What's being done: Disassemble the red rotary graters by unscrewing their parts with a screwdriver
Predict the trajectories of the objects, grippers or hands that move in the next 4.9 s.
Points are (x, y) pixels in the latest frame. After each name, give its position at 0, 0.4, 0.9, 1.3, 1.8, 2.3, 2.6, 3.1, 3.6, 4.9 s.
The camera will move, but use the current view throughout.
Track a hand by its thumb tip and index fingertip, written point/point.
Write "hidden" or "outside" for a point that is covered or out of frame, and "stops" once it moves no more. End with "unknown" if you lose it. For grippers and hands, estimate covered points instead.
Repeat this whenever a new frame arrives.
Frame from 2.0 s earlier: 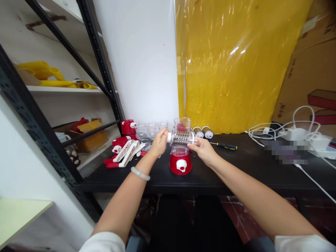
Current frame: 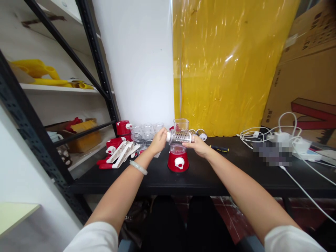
white crank handle with red grip: (167, 138) (167, 138) (166, 138) (166, 138) (166, 138) (155, 142) (148, 144) (155, 147) (156, 154) (157, 145)
metal grater drum: (181, 137) (181, 137) (181, 138) (181, 137) (181, 136) (179, 134) (183, 136) (214, 128) (210, 132) (203, 130)
right hand: (183, 145)/(179, 139) (182, 145)/(179, 138) (182, 145)/(179, 139) (182, 145)/(179, 139) (181, 145)/(178, 139) (181, 145)/(178, 140) (188, 138)/(185, 140) (213, 125)/(217, 126) (208, 129)/(210, 130) (201, 127)/(201, 124)

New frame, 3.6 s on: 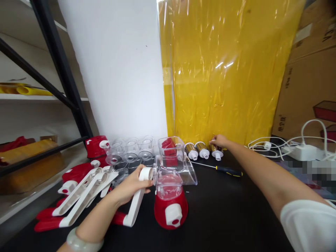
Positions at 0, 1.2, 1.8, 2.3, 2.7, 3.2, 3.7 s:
white crank handle with red grip: (136, 200) (141, 179) (141, 189) (138, 195) (135, 201) stops
left hand: (155, 182)/(149, 173) (149, 174)/(151, 167) (154, 181)/(154, 169) unknown
right hand: (210, 142)/(213, 143) (203, 142)/(202, 138) (167, 163)/(170, 133) (171, 159)/(174, 136) (172, 159)/(176, 139) (174, 160)/(176, 139) (177, 162)/(172, 138)

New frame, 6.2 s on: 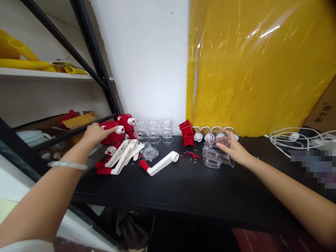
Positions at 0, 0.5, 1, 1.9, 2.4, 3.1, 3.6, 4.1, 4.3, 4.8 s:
white crank handle with red grip: (161, 165) (161, 165) (161, 165) (163, 164) (174, 151) (171, 148) (173, 150) (174, 150) (174, 151) (172, 153)
clear plastic grater housing: (217, 150) (219, 149) (254, 125) (252, 131) stops
black and yellow screwdriver: hidden hidden (235, 152) (235, 152) (235, 151) (226, 141) (221, 145) (223, 143) (221, 144) (220, 141)
right hand: (217, 144)/(220, 131) (219, 142)/(222, 130) (249, 120)/(262, 109) (252, 122)/(262, 115) (235, 155)/(237, 151) (230, 146)/(228, 140) (227, 150)/(224, 145) (238, 137)/(233, 135) (237, 133)/(236, 148) (231, 144)/(233, 140)

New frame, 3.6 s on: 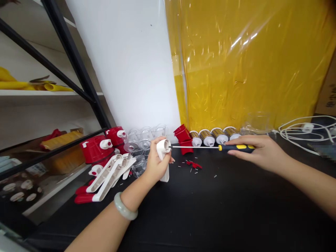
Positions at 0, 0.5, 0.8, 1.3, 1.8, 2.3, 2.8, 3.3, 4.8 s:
white crank handle with red grip: (164, 161) (166, 161) (165, 162) (163, 165) (163, 166) (166, 171) (163, 169) stops
black and yellow screwdriver: (223, 148) (225, 145) (222, 146) (219, 142) (220, 146) (222, 143) (219, 144) stops
left hand: (171, 151)/(164, 140) (171, 157)/(169, 142) (171, 155)/(167, 142) (170, 154)/(166, 141) (171, 155)/(169, 143) (175, 161)/(174, 148) (172, 159)/(171, 146) stops
right hand: (231, 152)/(225, 146) (240, 134)/(234, 132) (238, 130)/(243, 149) (234, 144)/(236, 139) (237, 134)/(239, 146) (246, 128)/(241, 140) (236, 145)/(233, 138) (236, 142)/(233, 138) (237, 141)/(236, 134)

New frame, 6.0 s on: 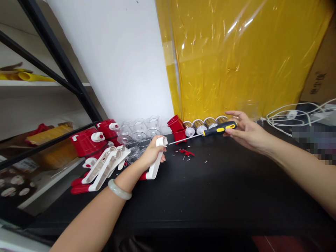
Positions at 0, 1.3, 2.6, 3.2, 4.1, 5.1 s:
right hand: (225, 129)/(225, 115) (227, 121)/(224, 129) (225, 123)/(224, 129) (225, 123)/(223, 130) (225, 127)/(224, 127) (222, 130)/(223, 128)

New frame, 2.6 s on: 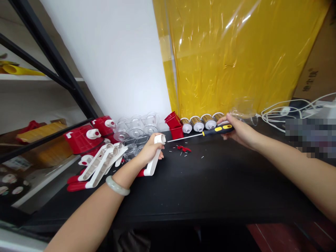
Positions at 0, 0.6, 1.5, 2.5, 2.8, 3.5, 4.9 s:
right hand: (221, 120)/(220, 125) (220, 120)/(219, 126) (220, 123)/(219, 124) (218, 127)/(219, 125) (217, 124)/(218, 127) stops

